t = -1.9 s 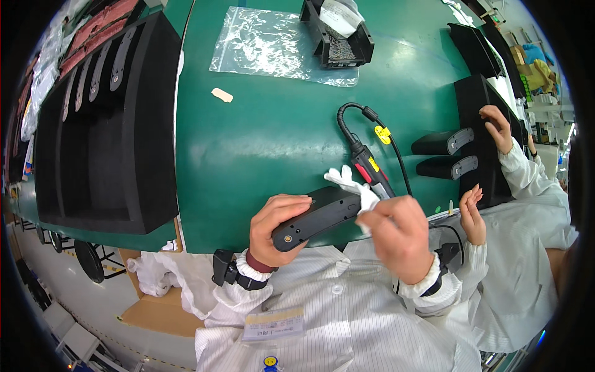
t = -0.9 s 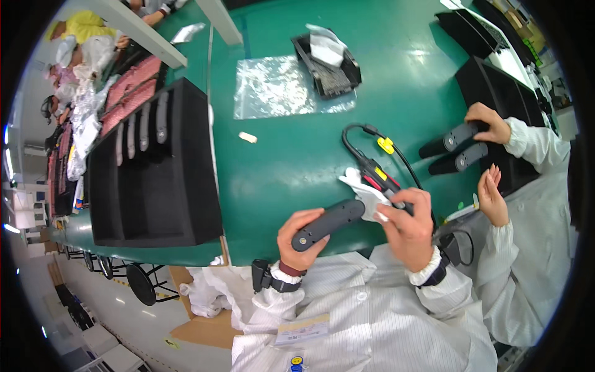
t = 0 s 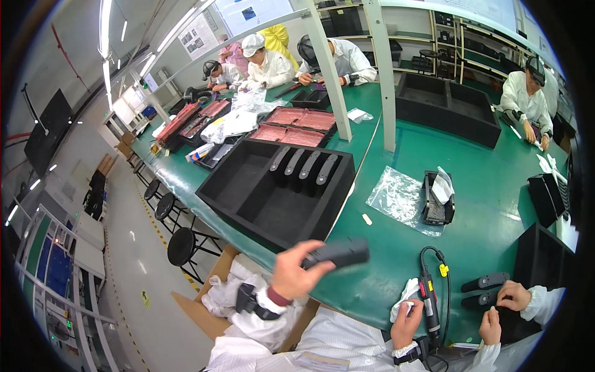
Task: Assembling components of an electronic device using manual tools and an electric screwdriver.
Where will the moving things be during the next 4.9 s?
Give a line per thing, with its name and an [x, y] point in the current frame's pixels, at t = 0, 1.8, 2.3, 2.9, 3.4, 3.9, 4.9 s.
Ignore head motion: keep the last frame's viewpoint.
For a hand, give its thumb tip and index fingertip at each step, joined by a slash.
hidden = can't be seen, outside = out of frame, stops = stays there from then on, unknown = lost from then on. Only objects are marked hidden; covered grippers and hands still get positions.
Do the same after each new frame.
black oblong device housing: [337, 254] [255, 198] stops
white cloth glove: [406, 298] [400, 295] [397, 283] [399, 285] [380, 294] [379, 293] [372, 304]
left hand: [331, 265]/[322, 245] [278, 215]/[266, 199] [380, 292]/[381, 283] [381, 294]/[382, 284] [379, 288]/[380, 286] [379, 289]/[377, 288] [383, 294]/[384, 287]
right hand: [404, 305]/[406, 303] [378, 310]/[388, 300] [383, 301]/[389, 291] [384, 300]/[389, 291] [371, 297]/[374, 292] [370, 298]/[372, 293] [377, 302]/[378, 293]

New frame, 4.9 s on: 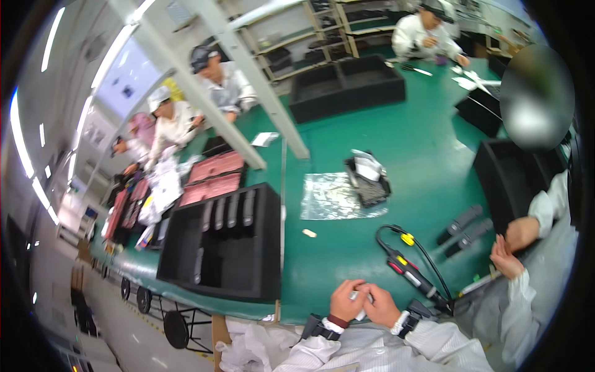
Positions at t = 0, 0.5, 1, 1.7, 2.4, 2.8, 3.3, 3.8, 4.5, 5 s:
white cloth glove: [358, 301] [352, 295] [355, 299] [375, 289] [329, 282] [294, 239] [311, 228] [306, 234] [314, 233] [308, 237]
left hand: [362, 288]/[360, 281] [354, 286]/[352, 282] [354, 285]/[352, 283] [378, 297]/[375, 275] [331, 276]/[329, 267] [295, 233]/[289, 234] [311, 233]/[300, 220] [307, 235]/[299, 228] [324, 236]/[313, 224] [254, 221]/[238, 216]
right hand: [361, 298]/[358, 289] [351, 298]/[351, 288] [352, 299]/[352, 291] [382, 292]/[380, 281] [356, 314]/[356, 291] [379, 310]/[383, 292] [390, 310]/[393, 296] [395, 282]/[399, 282] [406, 277]/[409, 279] [406, 278]/[409, 280]

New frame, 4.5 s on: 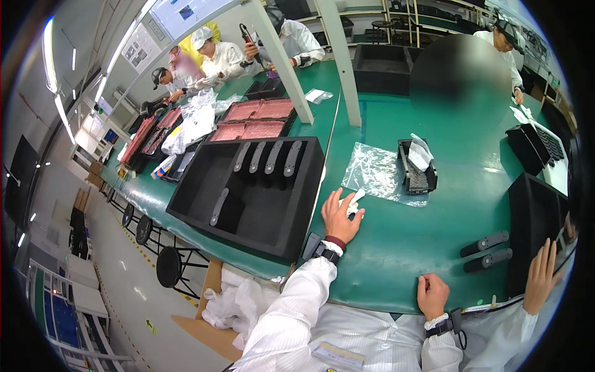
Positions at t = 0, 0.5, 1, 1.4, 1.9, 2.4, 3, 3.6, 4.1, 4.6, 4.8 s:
black oblong device housing: [292, 158] [292, 158] [288, 154] [307, 151] [438, 263] [428, 270] stops
left hand: [359, 211]/[352, 196] [295, 174]/[279, 166] [296, 164]/[280, 163] [310, 172]/[297, 159] [424, 274]/[422, 257] [411, 279]/[413, 261] stops
right hand: [423, 278]/[424, 281] [422, 279]/[424, 282] [420, 279]/[422, 282] [417, 280]/[418, 283] [410, 295]/[413, 298] [428, 285]/[431, 280] [426, 291]/[431, 280] [426, 291]/[432, 279] [429, 288]/[435, 279] [430, 286]/[435, 282] [427, 286]/[431, 282]

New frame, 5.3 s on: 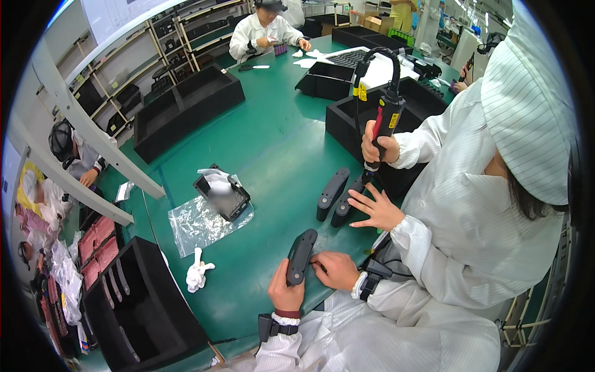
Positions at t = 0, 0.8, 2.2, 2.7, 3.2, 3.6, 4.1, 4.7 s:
black oblong device housing: [300, 257] [291, 258] [119, 262] [127, 267] stops
left hand: [299, 272]/[285, 260] [299, 270]/[277, 255] [125, 267]/[115, 268] [135, 268]/[127, 269] [133, 267]/[126, 270] [134, 268]/[126, 270] [133, 268]/[125, 271] [133, 264]/[134, 271]

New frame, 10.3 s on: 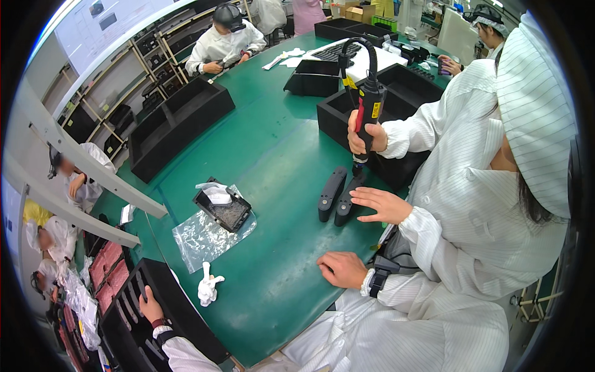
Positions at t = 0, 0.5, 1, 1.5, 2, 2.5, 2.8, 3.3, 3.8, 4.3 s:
left hand: [145, 287]/[142, 291] [148, 286]/[147, 290] [151, 287]/[151, 289] [158, 284]/[155, 287] [156, 283]/[153, 287] [155, 284]/[154, 288] [156, 285]/[154, 288] [155, 285]/[153, 289] [156, 287]/[154, 291] [147, 287]/[145, 292]

